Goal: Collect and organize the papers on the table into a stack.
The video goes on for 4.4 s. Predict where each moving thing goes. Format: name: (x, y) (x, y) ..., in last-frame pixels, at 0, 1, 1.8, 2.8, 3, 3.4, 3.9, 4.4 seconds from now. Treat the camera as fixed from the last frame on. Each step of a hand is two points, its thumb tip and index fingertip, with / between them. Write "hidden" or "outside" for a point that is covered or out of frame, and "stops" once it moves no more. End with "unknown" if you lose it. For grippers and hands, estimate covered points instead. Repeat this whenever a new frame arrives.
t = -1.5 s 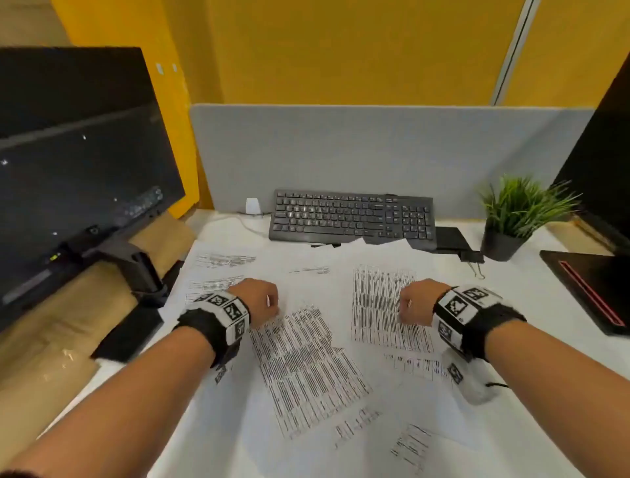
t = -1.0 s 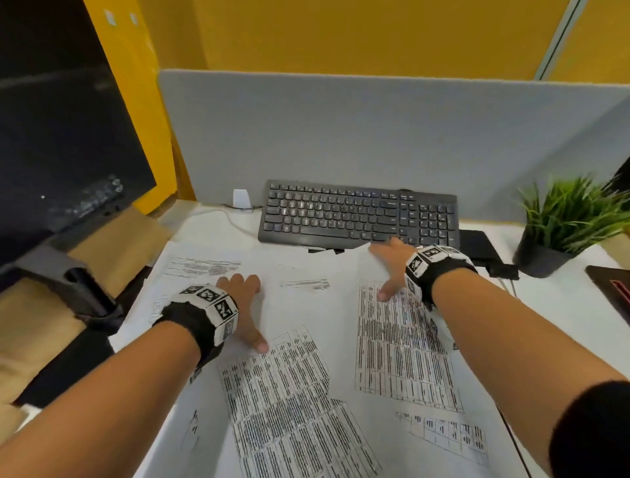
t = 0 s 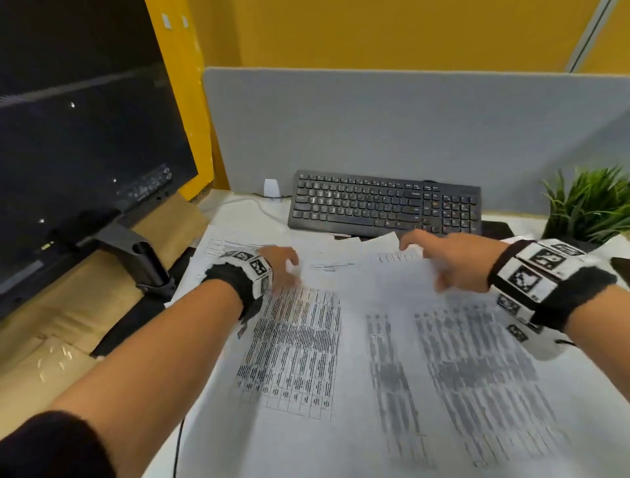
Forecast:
stack of printed papers: (472, 370) (457, 380) (368, 323) (337, 260) (312, 215) (376, 215) (359, 282) (374, 270)
left hand: (301, 280)/(295, 264) (267, 270)/(266, 260) (311, 260)/(299, 242) (293, 243)/(283, 218) (265, 232)/(259, 215) (266, 256)/(253, 236) (276, 265)/(275, 250) (349, 220)/(336, 181)
right hand: (436, 286)/(401, 249) (421, 286)/(407, 277) (376, 211)/(399, 163) (401, 269)/(415, 247) (392, 295)/(406, 278) (485, 257)/(485, 228) (455, 270)/(450, 250) (417, 248)/(414, 240)

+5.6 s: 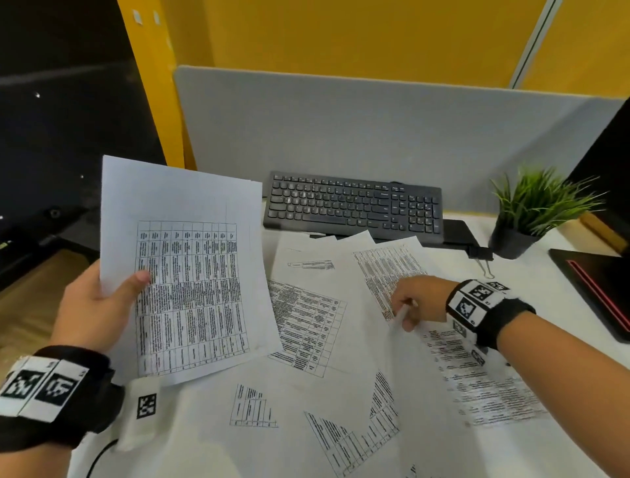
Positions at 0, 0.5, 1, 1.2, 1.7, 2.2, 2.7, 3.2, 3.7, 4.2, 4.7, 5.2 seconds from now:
stack of printed papers: (185, 274) (204, 271) (211, 276) (218, 275) (224, 265) (287, 278) (215, 304) (201, 310) (191, 305) (191, 303) (216, 280) (304, 255)
printed paper sheet: (477, 375) (425, 353) (418, 326) (409, 323) (415, 259) (325, 300) hidden hidden hidden hidden hidden hidden
printed paper sheet: (307, 327) (307, 327) (307, 327) (307, 327) (307, 327) (307, 327) (307, 327) (312, 328) (308, 310) (303, 307) (349, 157) (322, 186)
left hand: (148, 264)/(139, 250) (170, 264)/(165, 250) (176, 265)/(172, 253) (184, 267)/(185, 254) (181, 257)/(178, 244) (229, 244)/(236, 238) (172, 299)/(161, 285) (159, 308)/(147, 289) (153, 305)/(142, 286) (152, 302)/(141, 283) (179, 271)/(170, 253) (238, 220)/(261, 229)
right hand: (404, 329)/(402, 318) (419, 276)/(430, 266) (402, 260)/(428, 251) (406, 255)/(426, 247) (424, 190)/(434, 195) (352, 177)/(354, 174) (330, 295)/(335, 259) (333, 335)/(351, 290) (324, 325)/(351, 293) (324, 308)/(349, 267) (438, 135)/(434, 122) (381, 219)/(389, 210)

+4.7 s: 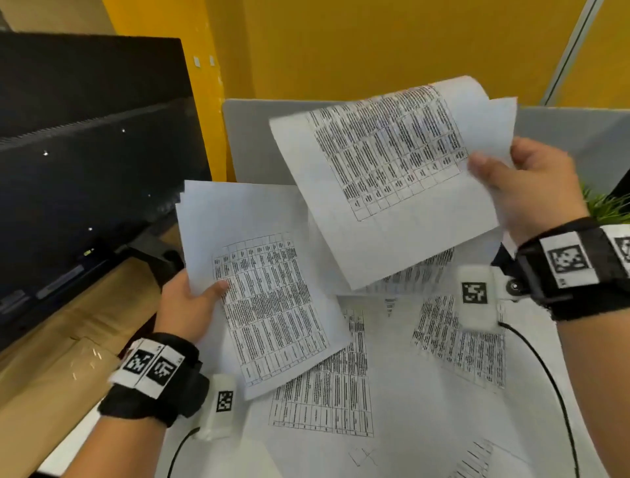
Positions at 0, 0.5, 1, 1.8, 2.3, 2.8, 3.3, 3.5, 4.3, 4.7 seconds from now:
stack of printed papers: (258, 288) (339, 266) (351, 167) (330, 228) (373, 246) (351, 273) (367, 246) (383, 276) (217, 258) (203, 257)
printed paper sheet: (389, 177) (350, 201) hidden hidden hidden hidden hidden hidden hidden hidden
printed paper sheet: (458, 340) (458, 340) (458, 340) (458, 340) (458, 340) (458, 340) (459, 336) (459, 335) (460, 332) (434, 319)
left hand: (227, 278)/(219, 262) (282, 232)/(301, 241) (311, 223)/(307, 192) (277, 246)/(273, 218) (273, 260)/(251, 219) (287, 239)/(290, 225) (338, 254)/(314, 218) (333, 288)/(310, 266) (173, 255)/(168, 251) (164, 258)/(163, 257)
right hand: (467, 155)/(464, 143) (413, 233)/(420, 225) (431, 213)/(447, 185) (399, 302)/(400, 285) (469, 255)/(479, 237) (442, 262)/(516, 204) (425, 262)/(427, 237) (426, 291)/(428, 263) (457, 320)/(471, 284) (434, 270)/(440, 264)

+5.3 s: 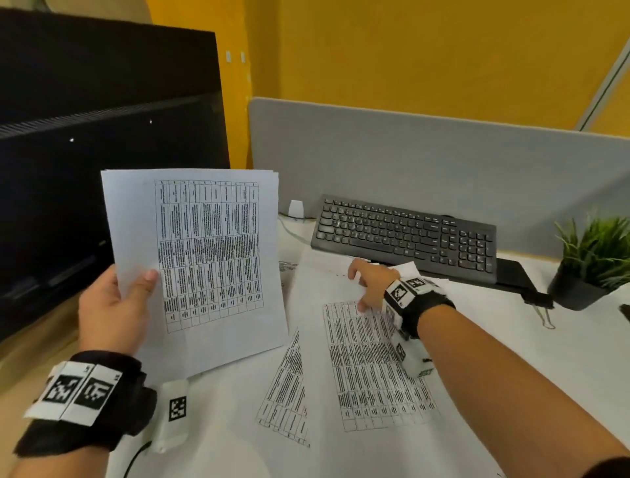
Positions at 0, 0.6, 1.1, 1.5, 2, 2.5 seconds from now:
stack of printed papers: (200, 268) (326, 294) (280, 284) (232, 278) (219, 272) (206, 275)
printed paper sheet: (374, 363) (367, 305) hidden hidden hidden hidden
printed paper sheet: hidden hidden (402, 321) (385, 318) (396, 312) (360, 341)
left hand: (150, 267)/(152, 254) (277, 238)/(298, 247) (245, 282)/(238, 285) (201, 283)/(192, 286) (196, 277)/(182, 279) (181, 283)/(170, 271)
right hand: (359, 309)/(349, 281) (355, 216)/(363, 210) (421, 225)/(433, 208) (418, 315)/(449, 296) (459, 279)/(469, 268) (404, 304)/(404, 263)

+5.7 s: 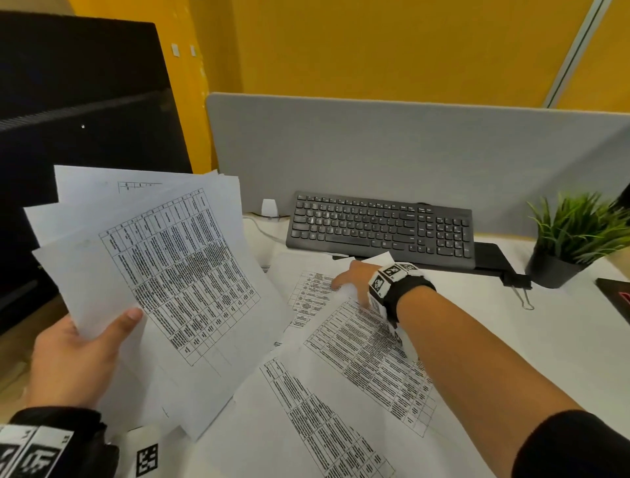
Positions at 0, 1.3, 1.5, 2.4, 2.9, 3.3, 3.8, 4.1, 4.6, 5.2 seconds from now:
stack of printed papers: (169, 291) (160, 282) (171, 249) (308, 239) (343, 279) (332, 276) (354, 271) (362, 197) (347, 221) (349, 282)
printed paper sheet: (372, 363) (370, 345) (386, 272) (350, 225) hidden hidden hidden hidden hidden hidden
left hand: (143, 301)/(138, 300) (129, 296)/(121, 287) (138, 272)/(129, 254) (218, 272)/(217, 273) (233, 263)/(279, 274) (298, 283)/(278, 254) (325, 300)/(302, 250) (322, 248)/(296, 218) (317, 267)/(294, 227) (319, 263)/(279, 230)
right hand: (356, 298)/(337, 281) (361, 279)/(350, 269) (412, 200)/(404, 195) (459, 92)/(454, 78) (402, 152)/(410, 126) (456, 115)/(527, 13) (466, 295)/(449, 250) (471, 243)/(467, 191) (423, 264)/(466, 212) (402, 276)/(443, 232)

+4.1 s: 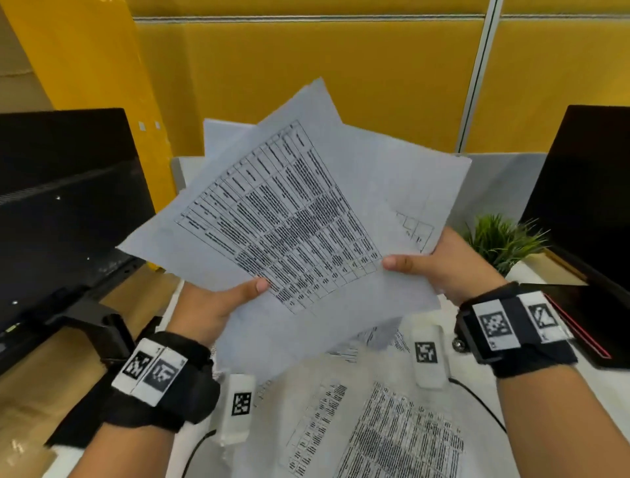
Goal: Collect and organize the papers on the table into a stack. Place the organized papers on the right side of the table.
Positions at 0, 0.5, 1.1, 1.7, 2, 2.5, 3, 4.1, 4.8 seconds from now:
stack of printed papers: (300, 237) (293, 257) (302, 308) (285, 296) (278, 255) (311, 353) (327, 295) hidden hidden
left hand: (270, 279)/(251, 258) (271, 297)/(249, 266) (271, 294)/(238, 270) (236, 290)/(242, 280) (241, 295)/(236, 285) (251, 333)/(241, 312) (292, 266)/(260, 219) unknown
right hand: (382, 263)/(382, 224) (358, 285)/(385, 240) (345, 298)/(375, 258) (340, 314)/(350, 294) (363, 302)/(361, 279) (382, 329)/(383, 308) (355, 285)/(357, 280) unknown

